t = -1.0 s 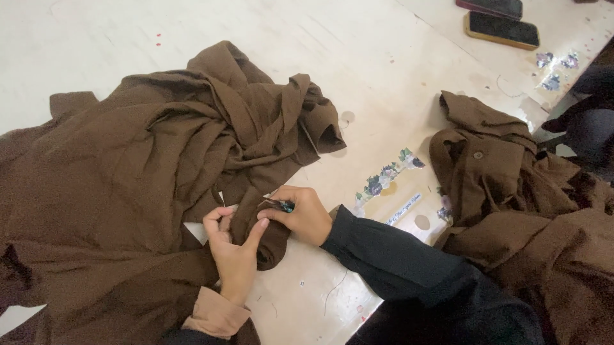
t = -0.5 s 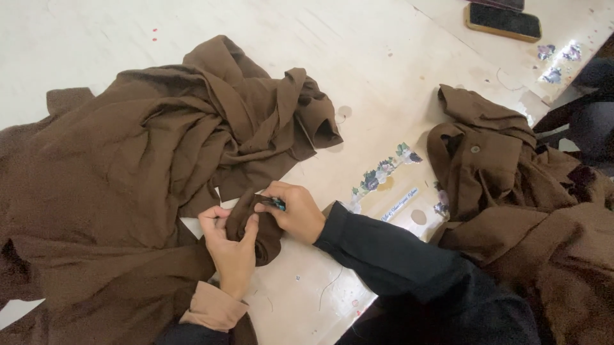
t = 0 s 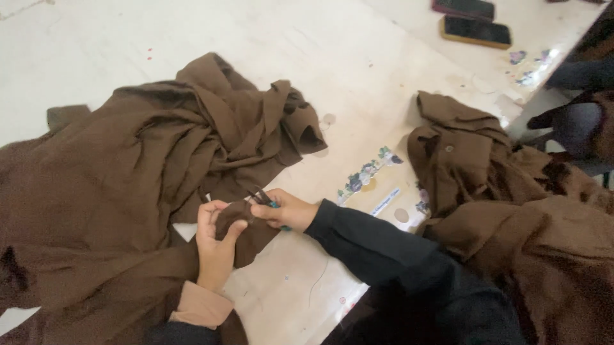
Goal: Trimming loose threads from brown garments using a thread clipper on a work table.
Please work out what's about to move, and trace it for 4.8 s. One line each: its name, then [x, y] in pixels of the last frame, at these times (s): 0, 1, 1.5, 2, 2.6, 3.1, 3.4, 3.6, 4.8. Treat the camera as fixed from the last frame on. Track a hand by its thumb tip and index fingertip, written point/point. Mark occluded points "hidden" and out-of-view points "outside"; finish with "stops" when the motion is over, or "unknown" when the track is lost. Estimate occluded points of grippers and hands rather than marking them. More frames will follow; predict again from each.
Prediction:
brown shirt: [153, 187] [105, 255] [121, 258] [166, 302] [117, 278] [152, 289] [172, 295] [181, 298] [146, 336]
black and teal thread clipper: [266, 200] [236, 214] [214, 206] [264, 174] [320, 144] [416, 219] [386, 201] [374, 194] [362, 183]
left hand: [249, 218]/[231, 208] outside outside outside outside unknown
right hand: [248, 207]/[266, 217] [220, 213]/[206, 208] [206, 207]/[192, 213] [237, 169]/[228, 155] [295, 157]/[295, 150] [382, 233]/[365, 223] [353, 232]/[352, 190] [371, 196]/[353, 161] [337, 169]/[342, 154]

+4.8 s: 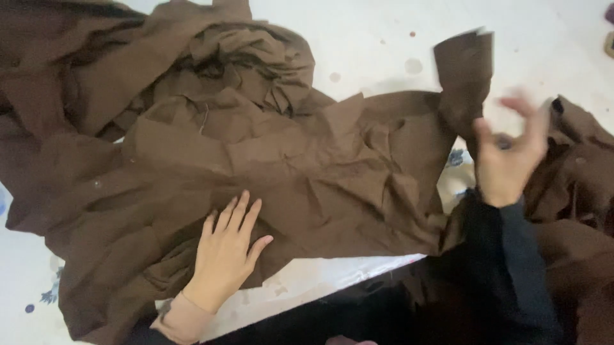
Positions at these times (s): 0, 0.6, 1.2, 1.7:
brown shirt: [254, 192] [238, 182] [244, 179] [238, 186]
black and teal thread clipper: [503, 142] [369, 124] [342, 151] [367, 146]
left hand: [270, 236]/[259, 201] [280, 177]/[270, 180] [316, 187]/[314, 176] [289, 182]/[300, 206]
right hand: [480, 120]/[499, 105] [344, 135]/[343, 125] [311, 162]/[314, 171] [333, 148]/[327, 148]

